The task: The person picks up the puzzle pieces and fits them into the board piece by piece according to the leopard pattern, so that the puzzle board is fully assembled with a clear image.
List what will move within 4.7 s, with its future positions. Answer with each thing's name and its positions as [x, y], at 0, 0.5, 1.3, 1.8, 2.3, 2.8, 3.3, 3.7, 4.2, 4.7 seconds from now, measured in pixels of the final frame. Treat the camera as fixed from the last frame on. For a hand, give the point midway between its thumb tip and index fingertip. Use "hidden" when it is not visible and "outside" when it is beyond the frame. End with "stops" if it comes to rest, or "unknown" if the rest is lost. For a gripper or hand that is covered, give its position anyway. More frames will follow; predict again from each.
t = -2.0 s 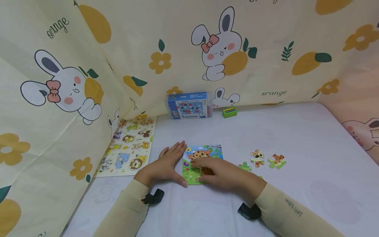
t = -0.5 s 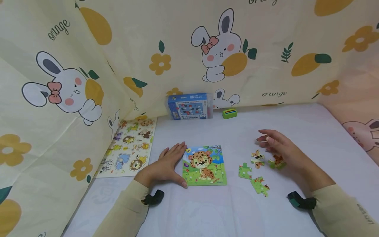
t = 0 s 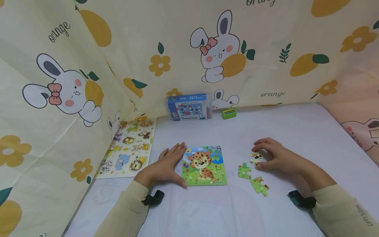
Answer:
leopard face puzzle piece: [256, 159] [253, 155] [225, 163] [202, 162] stops
right hand: [256, 159] [252, 156] [228, 158] [209, 158] [209, 157] [207, 172] [207, 173] [207, 169] [230, 150] [243, 157]

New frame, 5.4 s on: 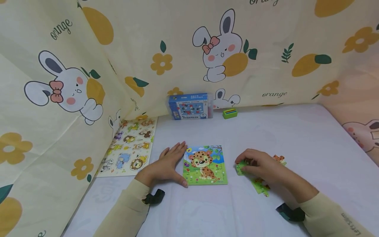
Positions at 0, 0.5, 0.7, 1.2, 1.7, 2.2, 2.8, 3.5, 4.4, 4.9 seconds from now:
green grass puzzle piece: [242, 168] [229, 170] [222, 171] [200, 172] [192, 173] stops
right hand: [242, 166] [232, 164] [226, 167] [206, 166] [196, 167] [198, 172] [197, 172] [217, 172] [263, 157] [261, 186]

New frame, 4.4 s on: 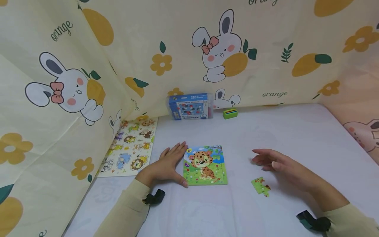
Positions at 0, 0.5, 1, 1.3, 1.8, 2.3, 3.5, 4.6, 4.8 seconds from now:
green puzzle piece with leopard tail: [261, 186] [260, 186] [256, 175] [253, 175] [242, 176] [224, 171] [220, 176] stops
right hand: [263, 157] [261, 186] [257, 174] [251, 172] [240, 170] [226, 164] [223, 172] [286, 128] [284, 137]

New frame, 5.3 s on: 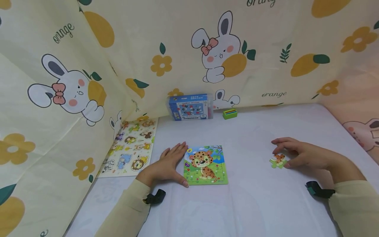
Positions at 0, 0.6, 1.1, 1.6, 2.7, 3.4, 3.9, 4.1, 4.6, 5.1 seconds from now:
leopard body puzzle piece: [278, 161] [280, 157] [268, 151] [245, 158] [206, 173] [205, 176] stops
right hand: [282, 159] [281, 158] [270, 149] [249, 156] [208, 169] [207, 175] [206, 179] stops

